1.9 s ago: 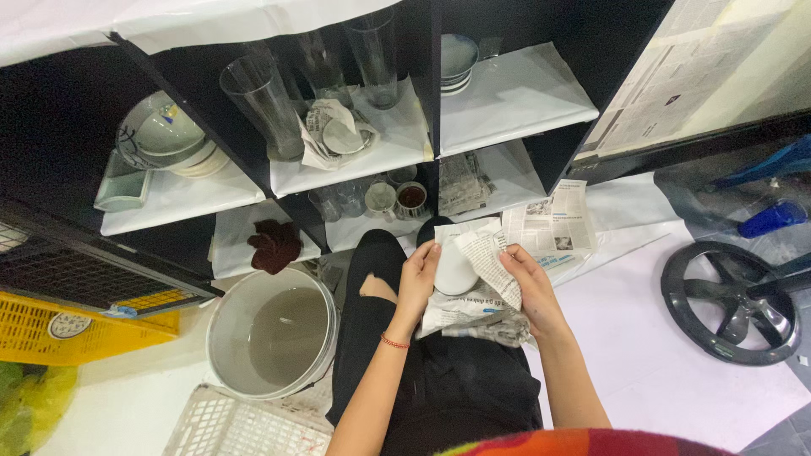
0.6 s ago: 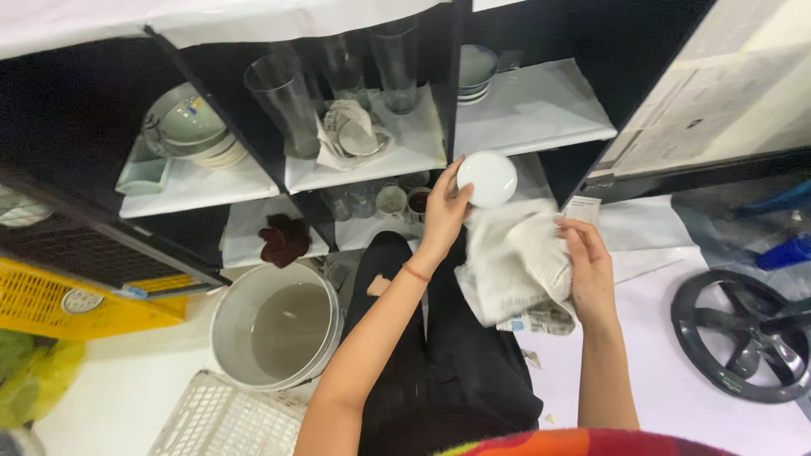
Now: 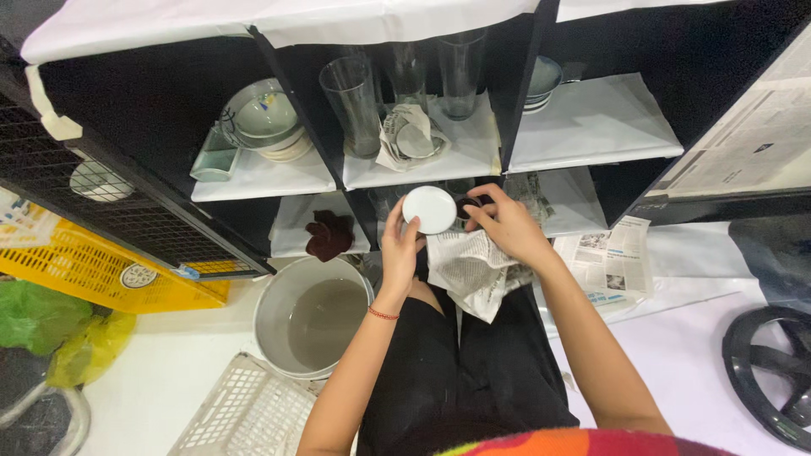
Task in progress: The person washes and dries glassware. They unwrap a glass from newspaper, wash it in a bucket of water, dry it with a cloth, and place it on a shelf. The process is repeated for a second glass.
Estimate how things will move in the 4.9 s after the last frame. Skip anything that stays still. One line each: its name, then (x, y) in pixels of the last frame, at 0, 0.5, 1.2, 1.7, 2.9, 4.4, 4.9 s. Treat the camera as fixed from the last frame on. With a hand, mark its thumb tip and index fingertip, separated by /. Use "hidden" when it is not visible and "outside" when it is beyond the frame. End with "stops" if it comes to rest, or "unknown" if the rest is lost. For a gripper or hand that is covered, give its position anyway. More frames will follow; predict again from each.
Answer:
small white dish: (428, 209) (397, 201) (563, 118) (530, 63) (541, 77) stops
newspaper sheet: (473, 270) (439, 290) (553, 200) (550, 173) (502, 255) (419, 308) (453, 308)
left hand: (416, 219)/(409, 197) (387, 214)/(380, 191) (536, 183)/(529, 158) (520, 151)/(526, 140) (460, 239)/(457, 228) (405, 288)/(437, 260) (408, 305)/(363, 237)
right hand: (469, 212)/(471, 198) (422, 238)/(420, 197) (568, 144)/(572, 137) (524, 86)/(526, 77) (532, 315)/(564, 244) (480, 358)/(489, 287) (498, 337)/(518, 315)

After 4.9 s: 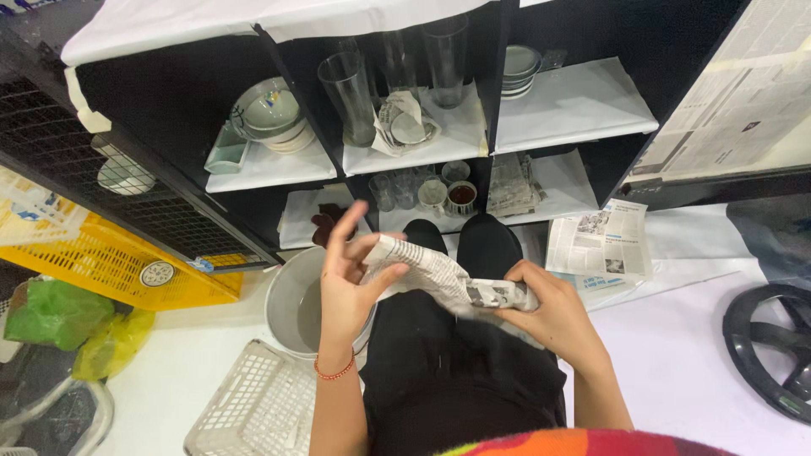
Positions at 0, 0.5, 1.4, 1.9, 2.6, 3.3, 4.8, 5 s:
small white dish: (405, 128) (405, 128) (405, 128) (405, 128) (405, 128) (405, 128) (494, 158) (560, 137)
newspaper sheet: (446, 279) (466, 281) (477, 305) (474, 296) (477, 309) (445, 248) (399, 197) (427, 213)
newspaper sheet: (402, 124) (402, 124) (402, 124) (402, 124) (402, 124) (402, 124) (443, 144) (476, 176)
left hand: (402, 271)/(363, 210) (369, 256)/(352, 220) (482, 265)/(490, 249) (469, 282)/(488, 258) (460, 278)/(470, 284) (417, 213)/(426, 223) (423, 142)/(424, 150) (471, 164)/(468, 170)
right hand: (491, 311)/(510, 291) (559, 263)/(572, 266) (550, 286)/(561, 216) (504, 286)/(501, 240) (513, 272)/(510, 257) (464, 249)/(467, 243) (519, 173)/(518, 166) (582, 153)/(584, 146)

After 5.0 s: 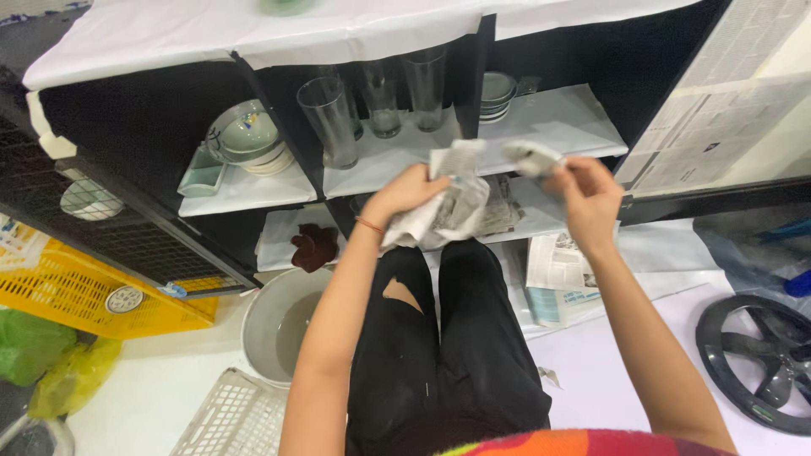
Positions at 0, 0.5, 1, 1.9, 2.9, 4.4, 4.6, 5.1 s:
small white dish: (533, 157) (503, 82) (496, 75) (492, 93) stops
newspaper sheet: (408, 228) (498, 226) (503, 213) (479, 330) (345, 324) (383, 349) (392, 354) (358, 325)
newspaper sheet: (455, 194) (507, 153) (499, 140) (499, 241) (481, 261) (446, 306) (457, 308) (438, 305)
left hand: (450, 180)/(447, 185) (495, 152)/(495, 170) (493, 146)/(493, 154) (484, 258)/(488, 255) (359, 250)/(357, 218) (429, 300)/(433, 284) (440, 301)/(450, 296) (413, 261)/(437, 281)
right hand: (555, 170)/(557, 163) (506, 94)/(503, 87) (500, 95)/(495, 88) (496, 258)/(508, 223) (508, 228)/(505, 214) (449, 315)/(487, 229) (468, 298)/(504, 230) (491, 290)/(479, 270)

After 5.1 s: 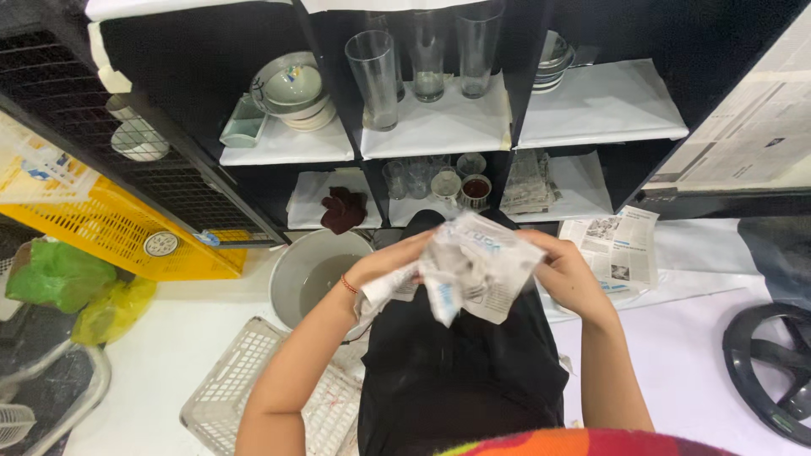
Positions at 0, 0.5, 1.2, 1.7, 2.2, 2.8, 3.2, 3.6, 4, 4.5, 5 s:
newspaper sheet: (384, 289) (390, 291) (427, 280) (460, 293) (470, 275) (523, 209) hidden hidden hidden hidden (519, 200)
newspaper sheet: (476, 266) (489, 274) (535, 251) (532, 285) (496, 268) (540, 207) hidden hidden hidden hidden (521, 198)
left hand: (443, 229)/(464, 252) (467, 255)/(474, 259) (432, 198)/(459, 201) (504, 239)/(521, 239) (504, 241)/(525, 235) (504, 194)/(520, 201) (515, 211)/(504, 189) (516, 195)/(514, 188) (514, 197)/(506, 193) (510, 202)/(503, 198) (504, 242)/(507, 213)
right hand: (520, 264)/(508, 243) (519, 260)/(495, 234) (543, 240)/(534, 231) (551, 273)/(540, 267) (499, 261)/(505, 251) (548, 197)/(563, 197) (508, 184)/(517, 179) (514, 195)/(519, 189) (513, 206)/(513, 202) (507, 211)/(512, 214) (524, 236)/(532, 220)

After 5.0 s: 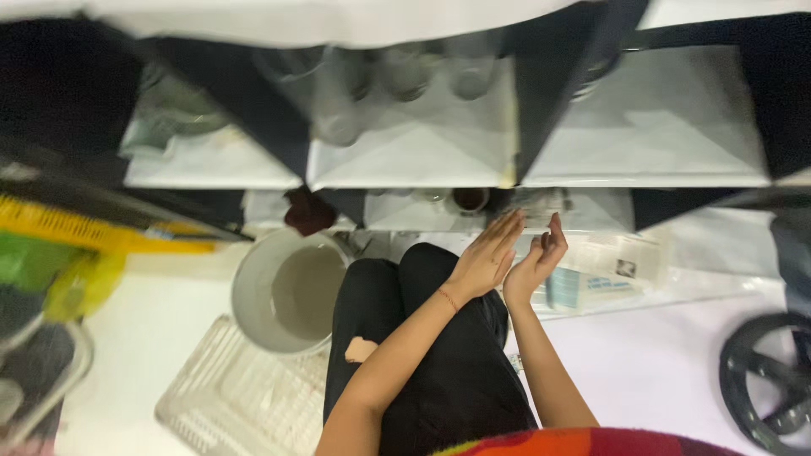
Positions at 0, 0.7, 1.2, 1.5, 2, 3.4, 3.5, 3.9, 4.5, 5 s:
maroon cloth: (309, 212) (309, 212) (309, 212) (309, 212) (309, 212) (271, 253) (291, 249) (320, 258) (279, 254) (273, 273)
left hand: (515, 251)/(522, 217) (349, 282)/(352, 272) (378, 276)/(387, 267) (398, 239)/(402, 230) (381, 221)/(382, 213) (252, 267)/(261, 241) (261, 260)/(271, 241) (308, 249)/(336, 241) (256, 257)/(265, 245) (224, 258)/(239, 243)
right hand: (538, 239)/(550, 222) (386, 278)/(379, 256) (408, 253)/(398, 240) (421, 244)/(412, 233) (403, 237)/(391, 218) (303, 232)/(311, 226) (316, 211)/(321, 212) (312, 263)/(300, 235) (289, 247)/(284, 207) (320, 293)/(320, 263)

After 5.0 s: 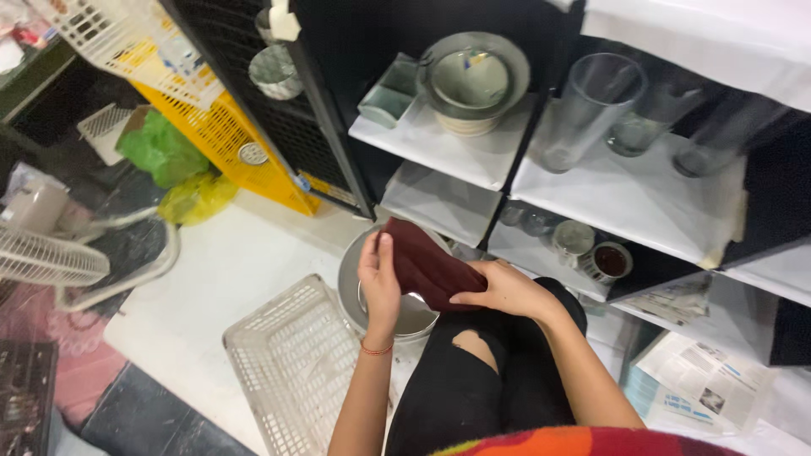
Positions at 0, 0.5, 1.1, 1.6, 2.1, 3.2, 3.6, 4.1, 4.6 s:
maroon cloth: (428, 267) (474, 173) (488, 235) (495, 305) (521, 313) (571, 301) stops
tall ribbed clear glass: (585, 111) (585, 111) (585, 111) (585, 111) (585, 111) (611, 151) (670, 157) (725, 154) (606, 203)
left hand: (383, 238)/(394, 230) (351, 111)/(363, 109) (438, 197)/(440, 177) (433, 292)/(427, 279) (470, 301)/(455, 284) (488, 263)/(482, 230) (521, 243)/(524, 210) (562, 166)/(570, 118) (550, 258)/(537, 198)
right hand: (453, 302)/(452, 275) (510, 221)/(528, 166) (482, 246)/(476, 226) (517, 303)/(527, 290) (558, 155)/(619, 114) (578, 187)/(619, 183) (624, 191)/(695, 183) (658, 174)/(728, 159) (555, 247)/(579, 217)

